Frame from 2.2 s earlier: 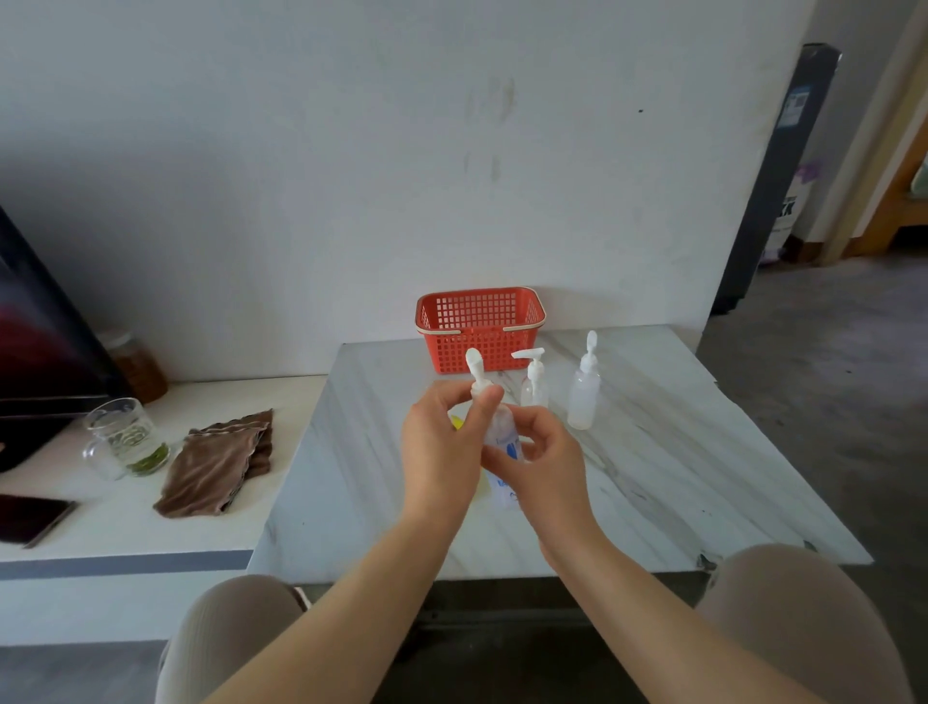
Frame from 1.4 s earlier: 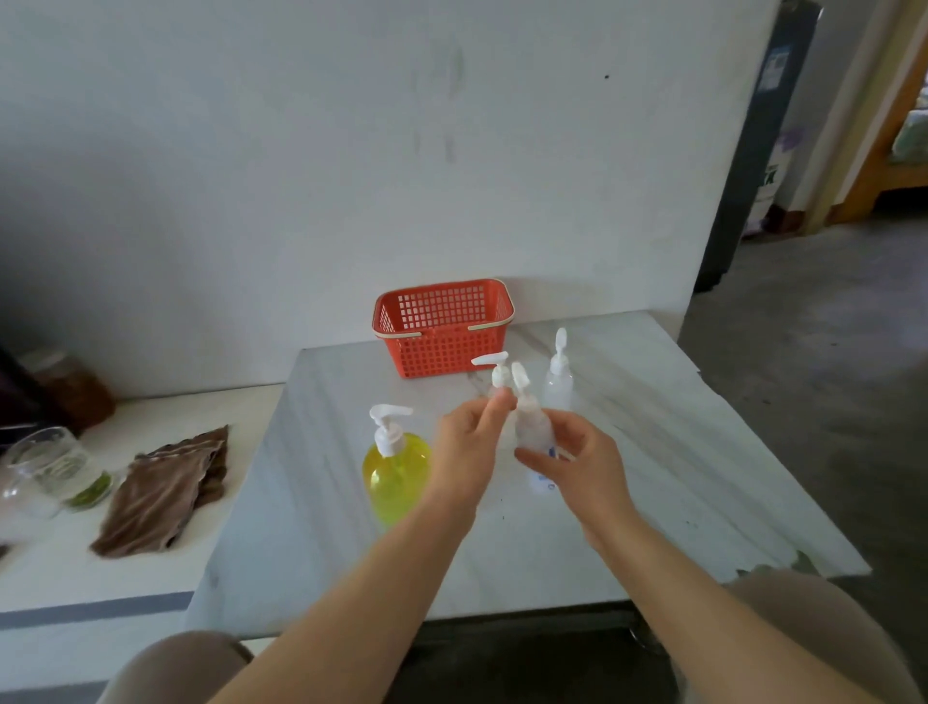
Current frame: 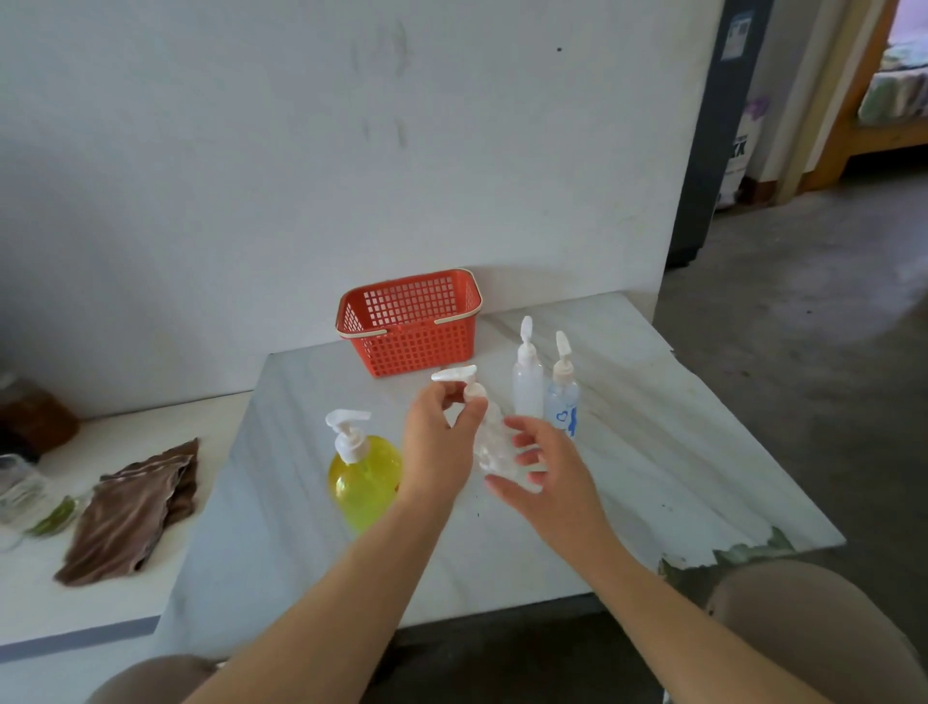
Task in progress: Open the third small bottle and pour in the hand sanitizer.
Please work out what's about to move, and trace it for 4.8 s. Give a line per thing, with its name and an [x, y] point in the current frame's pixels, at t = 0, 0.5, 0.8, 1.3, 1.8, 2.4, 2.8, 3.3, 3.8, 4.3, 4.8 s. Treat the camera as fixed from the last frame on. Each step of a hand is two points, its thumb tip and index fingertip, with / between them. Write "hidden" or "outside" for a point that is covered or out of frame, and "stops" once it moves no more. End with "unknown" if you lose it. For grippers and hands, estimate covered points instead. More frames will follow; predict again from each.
small clear bottle: [493, 440] [476, 435] [480, 437] [491, 424] [482, 436] [480, 437] [496, 431] [466, 444] [444, 447] [423, 446] [409, 439]
white pump head with tube: [464, 379] [457, 377] [465, 366] [490, 346] [465, 363] [462, 366] [409, 327] [318, 369] [338, 428] [410, 402] [410, 402]
left hand: [478, 394]/[473, 385] [470, 388]/[475, 363] [474, 381]/[489, 368] [495, 375]/[489, 354] [491, 383]/[486, 383] [482, 386]/[473, 357] [430, 333]/[415, 315] [322, 365]/[310, 356] [355, 438]/[352, 433] [325, 403]/[333, 391] [353, 390]/[373, 391]
right hand: [480, 476]/[498, 427] [459, 448]/[456, 409] [463, 435]/[467, 429] [471, 414]/[475, 398] [464, 434]/[466, 404] [463, 436]/[467, 405] [482, 429]/[483, 397] [445, 457]/[447, 416] [426, 467]/[424, 427] [402, 471]/[400, 420] [384, 460]/[385, 411]

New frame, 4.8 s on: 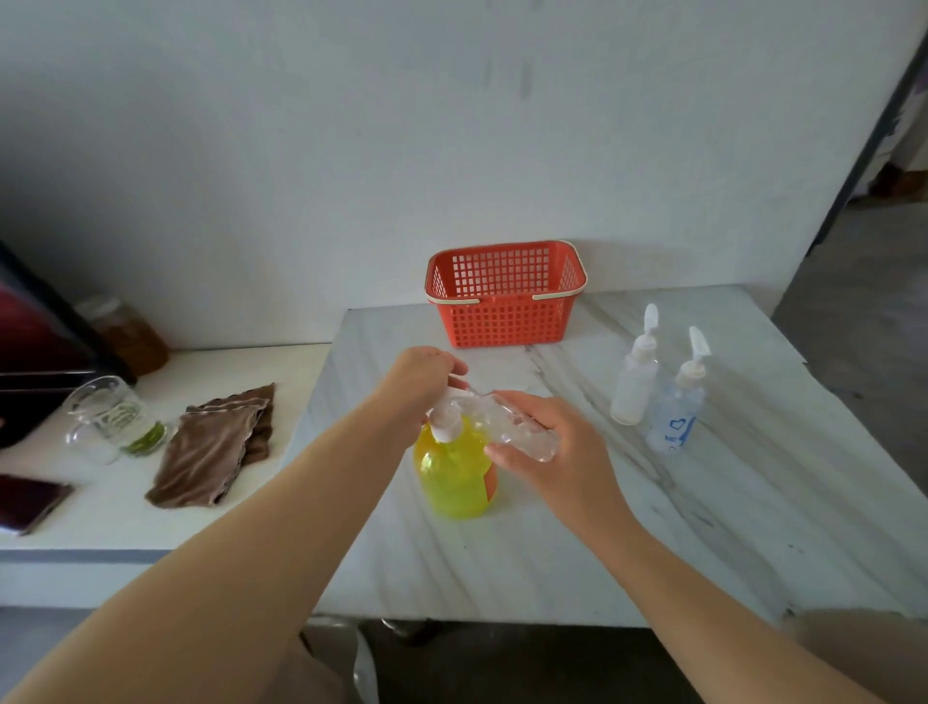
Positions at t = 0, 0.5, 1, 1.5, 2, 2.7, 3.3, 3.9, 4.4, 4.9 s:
left hand: [453, 364]/[471, 367] [448, 382]/[477, 387] [445, 379]/[481, 381] [450, 377]/[480, 372] [448, 390]/[485, 387] [454, 382]/[487, 386] [448, 387]/[481, 386] [452, 392]/[487, 391] [453, 386]/[490, 387] [457, 378]/[492, 378]

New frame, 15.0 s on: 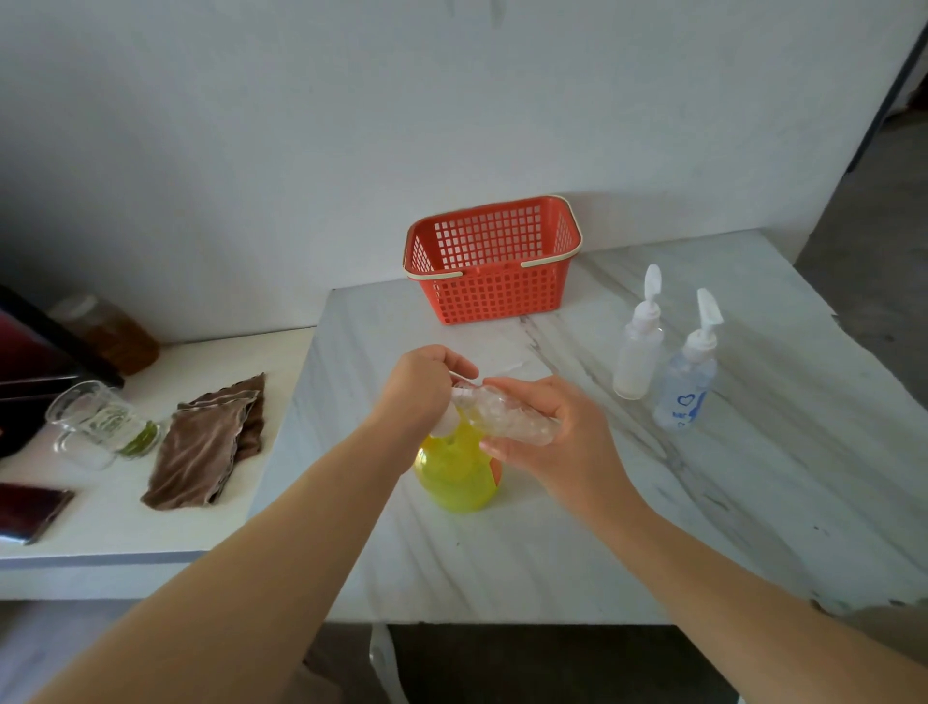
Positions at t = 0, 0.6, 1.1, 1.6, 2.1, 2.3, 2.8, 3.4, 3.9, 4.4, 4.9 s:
left hand: [440, 380]/[479, 377] [444, 377]/[480, 375] [447, 366]/[475, 356] [446, 377]/[483, 375] [447, 370]/[485, 369] [445, 379]/[482, 375] [450, 374]/[485, 368] [453, 370]/[483, 360] [448, 379]/[486, 377] [441, 375]/[478, 371] [445, 363]/[482, 356]

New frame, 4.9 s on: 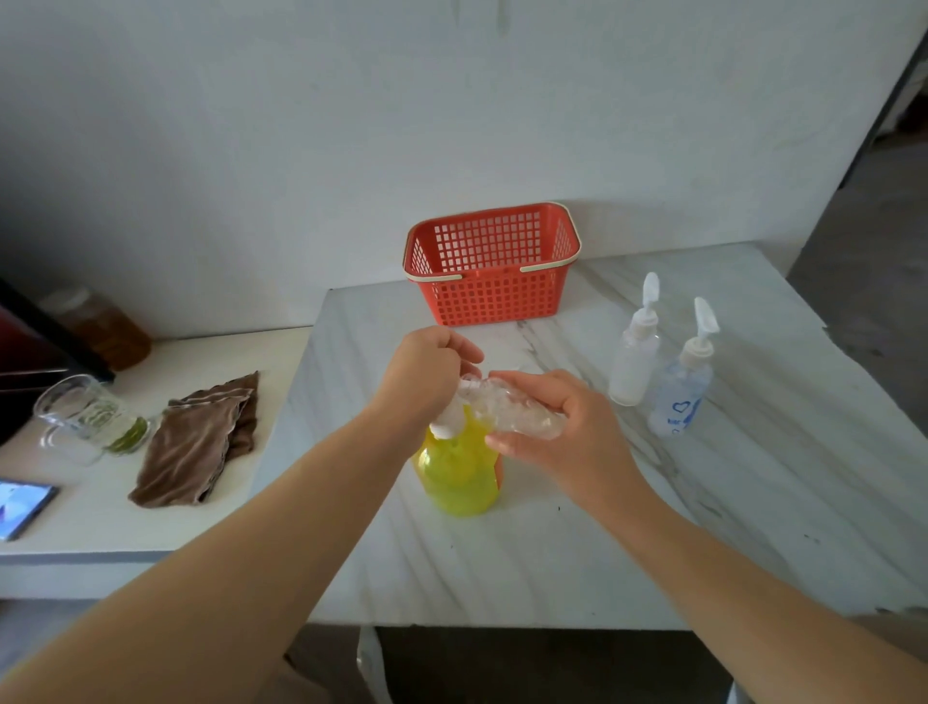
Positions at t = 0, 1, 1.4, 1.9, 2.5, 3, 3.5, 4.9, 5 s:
left hand: [444, 365]/[481, 359] [443, 379]/[481, 372] [447, 365]/[480, 360] [445, 384]/[484, 377] [448, 379]/[484, 375] [449, 364]/[481, 362] [442, 378]/[480, 374] stops

